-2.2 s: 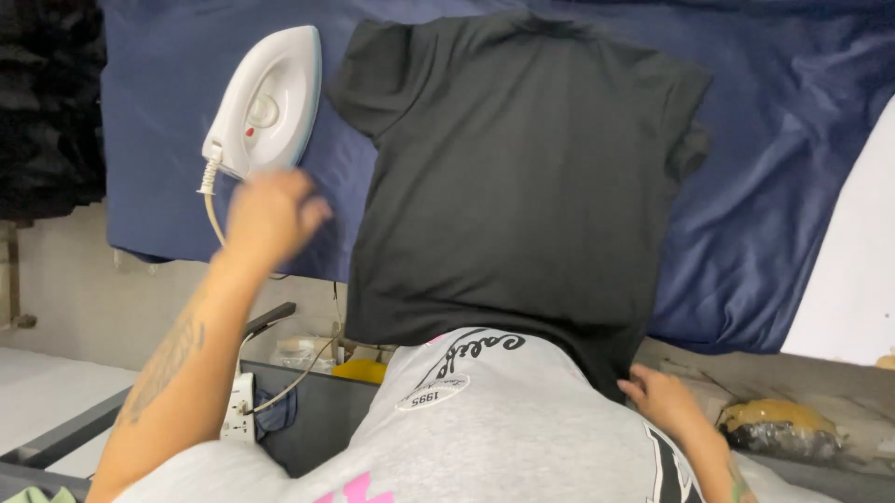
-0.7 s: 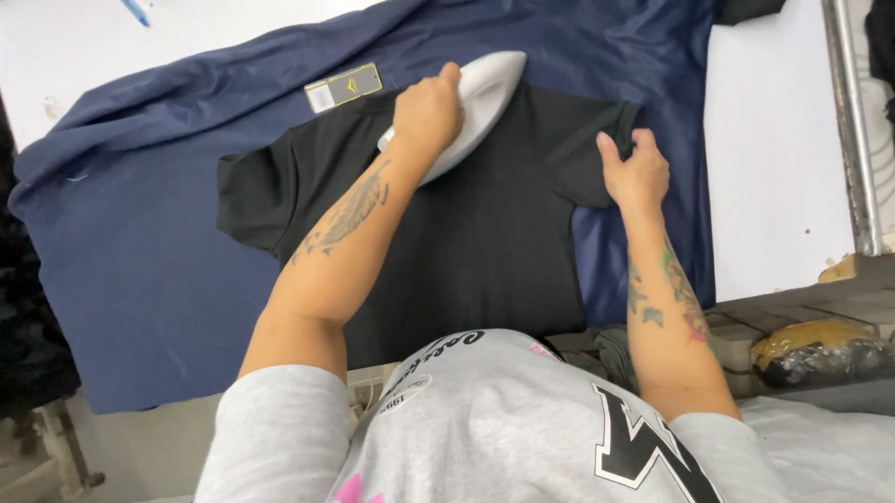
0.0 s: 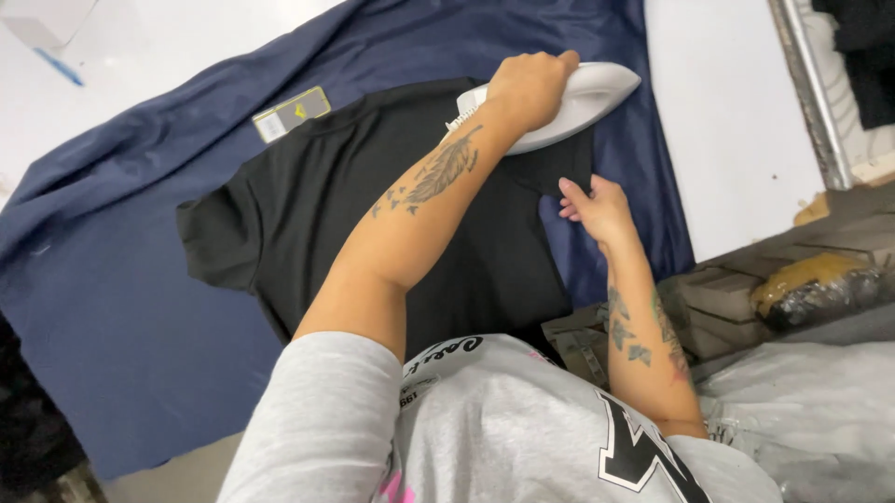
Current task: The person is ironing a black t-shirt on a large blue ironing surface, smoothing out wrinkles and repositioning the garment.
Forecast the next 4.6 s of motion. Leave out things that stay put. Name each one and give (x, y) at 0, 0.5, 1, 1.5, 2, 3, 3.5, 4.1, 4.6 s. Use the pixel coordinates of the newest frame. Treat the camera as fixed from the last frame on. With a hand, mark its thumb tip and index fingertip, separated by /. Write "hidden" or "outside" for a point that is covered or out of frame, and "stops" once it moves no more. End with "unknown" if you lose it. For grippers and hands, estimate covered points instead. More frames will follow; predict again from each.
white electric iron: (557, 108) (527, 142) (551, 149) (428, 176) (461, 251) (284, 200) (324, 134) (286, 279) (251, 182)
left hand: (543, 84)/(563, 76) (520, 126)/(538, 123) (544, 129)/(557, 127) (419, 176)/(406, 155) (451, 258)/(463, 239) (266, 204)/(256, 188) (311, 132)/(301, 117) (290, 271)/(271, 270) (244, 167)/(213, 135)
right hand: (561, 181)/(572, 197) (596, 196)/(581, 204) (655, 211)/(641, 214) (806, 207)/(809, 193) (544, 168)/(572, 159) (413, 178)/(414, 128) (414, 176)/(424, 114) (380, 181)/(376, 125) (360, 188)/(358, 131)

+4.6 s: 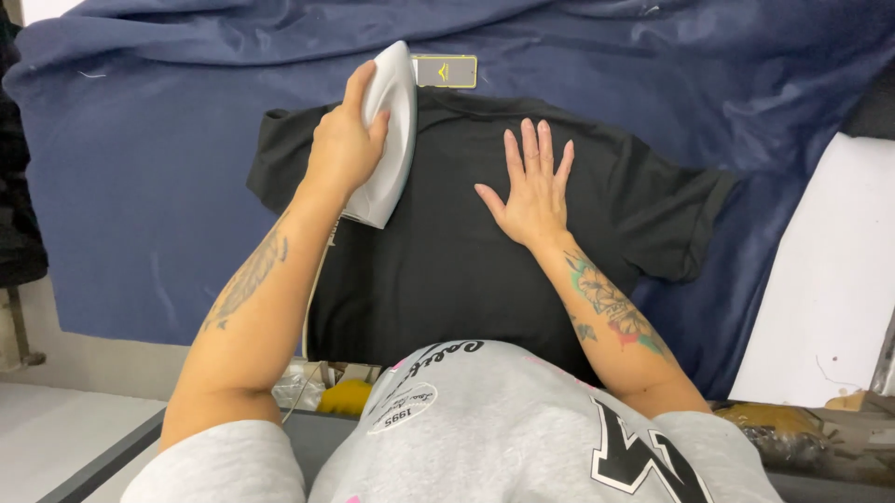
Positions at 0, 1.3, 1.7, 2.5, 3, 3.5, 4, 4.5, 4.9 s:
white electric iron: (382, 136) (356, 277) (278, 332) (179, 325) (165, 342) (169, 347) (166, 326) (152, 333) (159, 314)
black t-shirt: (468, 231) (468, 231) (468, 231) (470, 225) (481, 219) (457, 237) (453, 231) (468, 225) (446, 234)
left hand: (383, 117)/(369, 68) (379, 290)/(377, 236) (303, 350)/(303, 293) (193, 342)/(189, 285) (180, 362)/(178, 304) (183, 368)/(183, 309) (183, 346)/(177, 286) (166, 354)/(162, 293) (186, 330)/(177, 273)
right hand: (476, 187)/(506, 133) (464, 177)/(469, 128) (274, 113)/(312, 101) (265, 125)/(244, 97) (295, 198)/(291, 157) (233, 156)/(200, 129) (223, 145)/(219, 106) (254, 200)/(261, 202) (224, 128)/(197, 122)

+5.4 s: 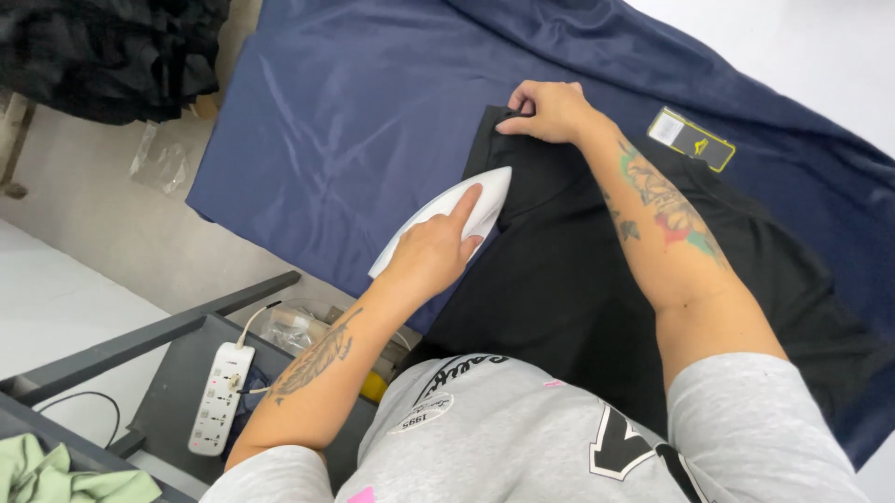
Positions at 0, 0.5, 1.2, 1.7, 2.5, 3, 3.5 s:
white electric iron: (445, 224) (505, 150) (582, 166) (499, 162) (354, 76) (324, 139) (341, 156)
black t-shirt: (622, 272) (625, 287) (625, 287) (625, 287) (625, 287) (625, 287) (622, 298)
left hand: (476, 238)/(477, 186) (507, 137)/(548, 103) (573, 150)/(618, 115) (478, 144)/(512, 102) (355, 84)/(322, 67) (334, 155)/(311, 142) (576, 354)/(576, 349)
right hand: (498, 129)/(514, 113) (616, 107)/(629, 100) (668, 154)/(677, 159) (531, 209)/(562, 166) (641, 276)/(670, 248) (713, 473)/(716, 486) (654, 478)/(651, 466)

